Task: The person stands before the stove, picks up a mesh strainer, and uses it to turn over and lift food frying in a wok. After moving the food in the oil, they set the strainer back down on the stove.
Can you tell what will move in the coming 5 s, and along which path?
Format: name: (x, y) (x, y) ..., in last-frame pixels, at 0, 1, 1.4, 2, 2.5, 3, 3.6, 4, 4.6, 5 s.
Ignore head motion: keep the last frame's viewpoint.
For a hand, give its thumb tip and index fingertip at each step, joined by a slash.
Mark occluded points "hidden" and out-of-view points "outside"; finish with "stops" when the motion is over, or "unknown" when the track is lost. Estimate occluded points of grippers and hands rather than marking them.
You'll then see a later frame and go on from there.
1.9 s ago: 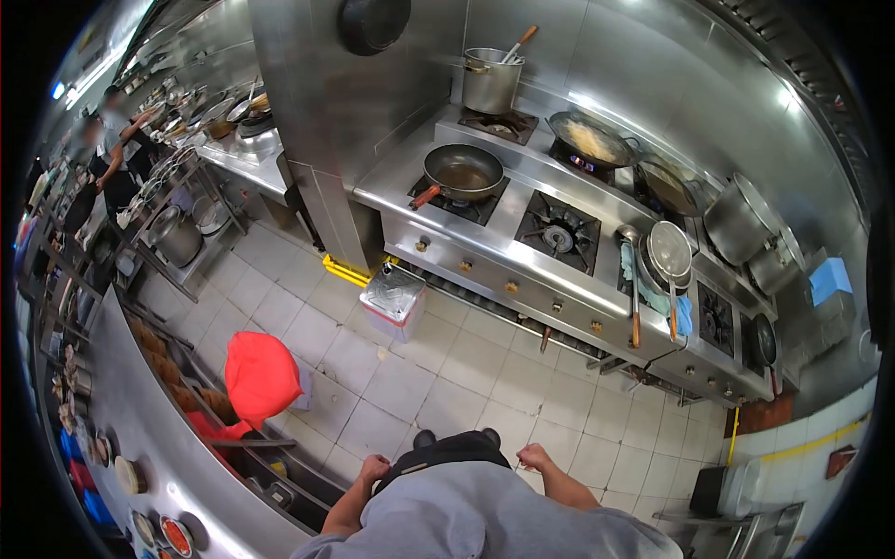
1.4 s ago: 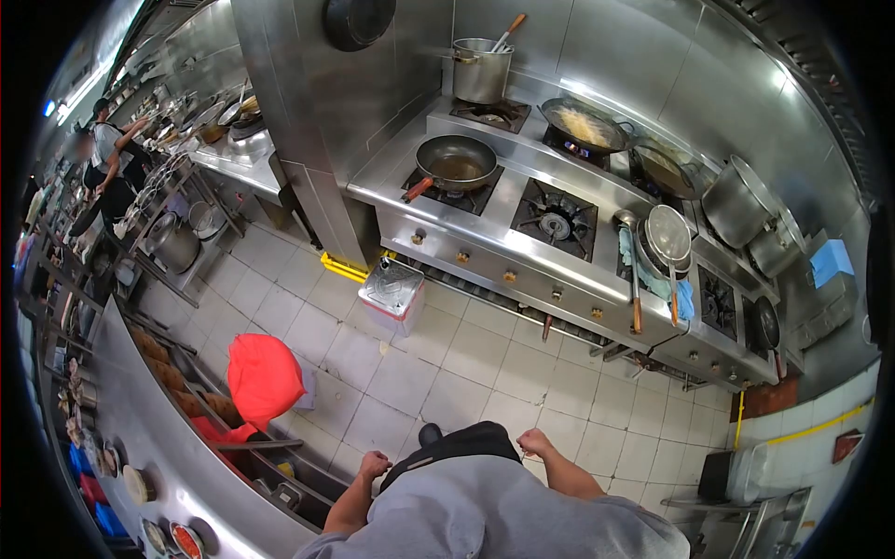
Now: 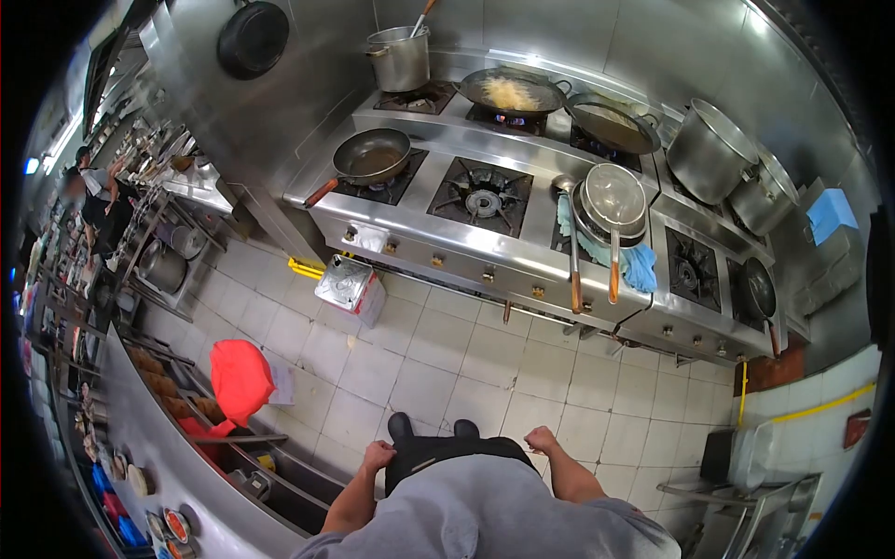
left hand: (395, 452)/(391, 450) (406, 453)/(402, 453) (401, 458)/(397, 458) (398, 464)/(394, 463) stops
right hand: (527, 438)/(529, 444) (534, 449)/(535, 453) (527, 453)/(529, 456) (529, 450)/(532, 454) (524, 448)/(527, 452) (523, 455)/(525, 456) stops

